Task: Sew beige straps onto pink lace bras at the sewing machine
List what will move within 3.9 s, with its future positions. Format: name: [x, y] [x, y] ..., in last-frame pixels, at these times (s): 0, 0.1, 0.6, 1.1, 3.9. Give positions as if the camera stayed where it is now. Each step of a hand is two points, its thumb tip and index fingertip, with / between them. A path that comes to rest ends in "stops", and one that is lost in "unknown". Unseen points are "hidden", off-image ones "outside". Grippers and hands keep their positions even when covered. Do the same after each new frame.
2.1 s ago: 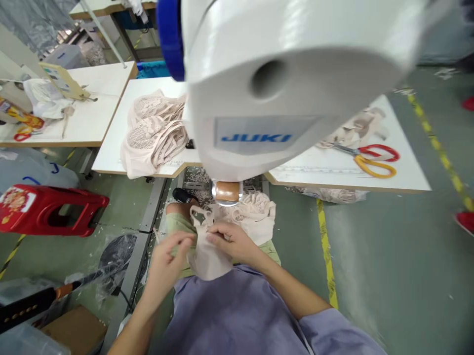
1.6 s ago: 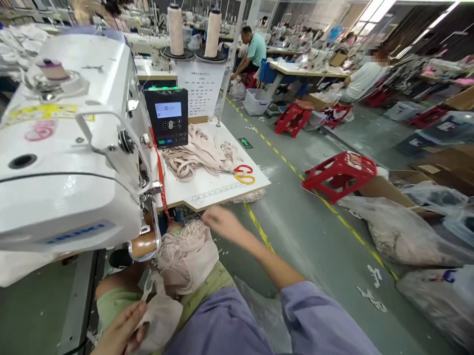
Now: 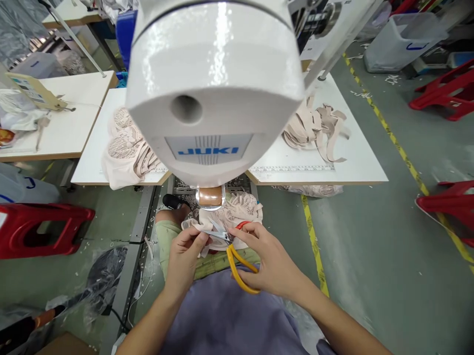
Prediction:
scissors with red and yellow handles: [233, 247] [233, 246] [234, 245] [231, 243] [335, 158]
left hand: [205, 232]/[209, 233] [205, 232]/[208, 231] [205, 231]/[208, 230] [207, 235]/[210, 229] [180, 226]/[184, 225]
right hand: [238, 268]/[225, 231] [239, 268]/[226, 230] [238, 266]/[226, 228] [223, 257]/[219, 225] unknown

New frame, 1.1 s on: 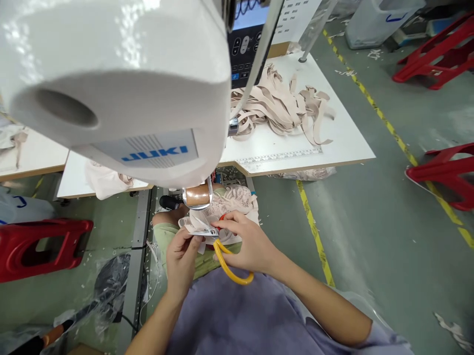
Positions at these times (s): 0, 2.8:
pink lace bra: [204, 227] [206, 236]
scissors with red and yellow handles: [221, 243] [313, 143]
left hand: [199, 236]/[202, 229] [171, 231]/[175, 229]

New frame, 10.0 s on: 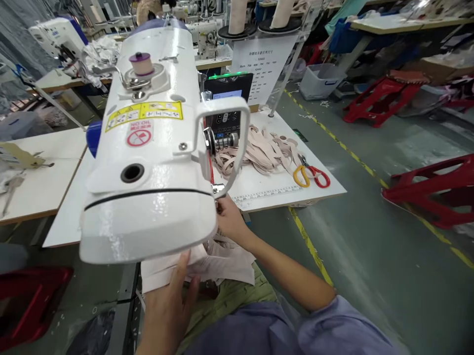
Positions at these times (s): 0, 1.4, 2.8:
pink lace bra: [199, 264] [195, 263] [211, 286]
right hand: [203, 206]/[204, 206] [210, 255]/[214, 253] [234, 317]/[229, 315]

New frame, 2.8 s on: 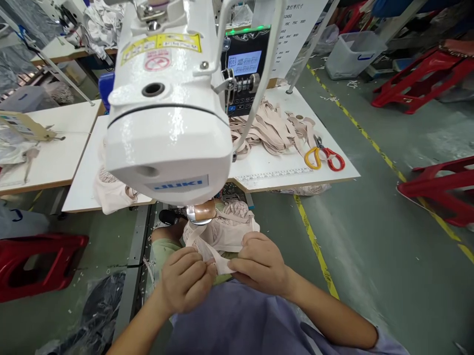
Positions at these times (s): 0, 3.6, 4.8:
pink lace bra: [215, 245] [141, 294] [216, 251]
right hand: [234, 267]/[230, 268] [217, 273]/[214, 276] [241, 244]/[240, 242]

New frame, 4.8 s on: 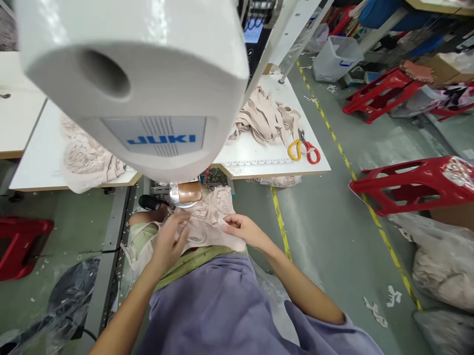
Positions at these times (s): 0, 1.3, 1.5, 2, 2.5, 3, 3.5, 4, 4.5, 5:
pink lace bra: [196, 235] [180, 236] [186, 231] [189, 229] [193, 227] [181, 233] [187, 229] [188, 225] [185, 226] [183, 226]
scissors with red and yellow handles: [303, 147] [295, 147] [305, 145] [305, 142] [320, 210] [219, 246] [220, 244] [221, 238] [212, 236] [208, 241]
left hand: [186, 227]/[191, 219] [178, 231]/[181, 235] [181, 228]/[184, 234] unknown
right hand: [222, 227]/[221, 226] [294, 153]/[297, 146] [295, 154]/[296, 151] [306, 149]/[310, 145] [301, 215]/[304, 190] [229, 263]/[211, 233] [219, 255]/[208, 227] [214, 246]/[209, 224] [207, 246]/[202, 222] [203, 248]/[197, 227]

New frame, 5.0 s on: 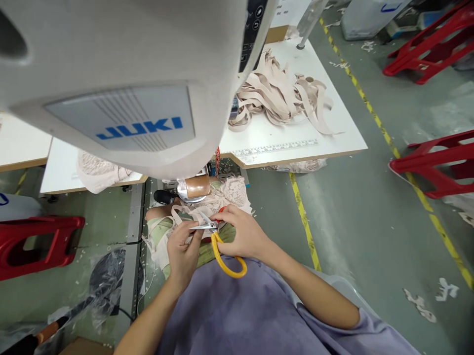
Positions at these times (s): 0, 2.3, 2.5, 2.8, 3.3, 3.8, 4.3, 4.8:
pink lace bra: [194, 221] [176, 233] [177, 232] [185, 229] [184, 224] [185, 222] [187, 222] [181, 227]
scissors with red and yellow handles: [219, 238] [277, 137] stops
black thread snips on red ribbon: hidden [305, 203] [301, 190] [234, 231] [193, 234] [193, 232] [192, 232] [194, 235]
left hand: [202, 227]/[206, 225] [162, 225]/[165, 221] [167, 226]/[169, 223] [175, 228]/[174, 222] [177, 231]/[175, 223] [178, 231]/[177, 223] [181, 234]/[182, 230] [181, 239]/[181, 234]
right hand: [217, 242]/[209, 222] [305, 171]/[296, 180] [299, 180]/[295, 191] [226, 232]/[229, 233] [188, 239]/[186, 242] [189, 237]/[186, 242] [190, 234]/[194, 243] [188, 237]/[186, 236]

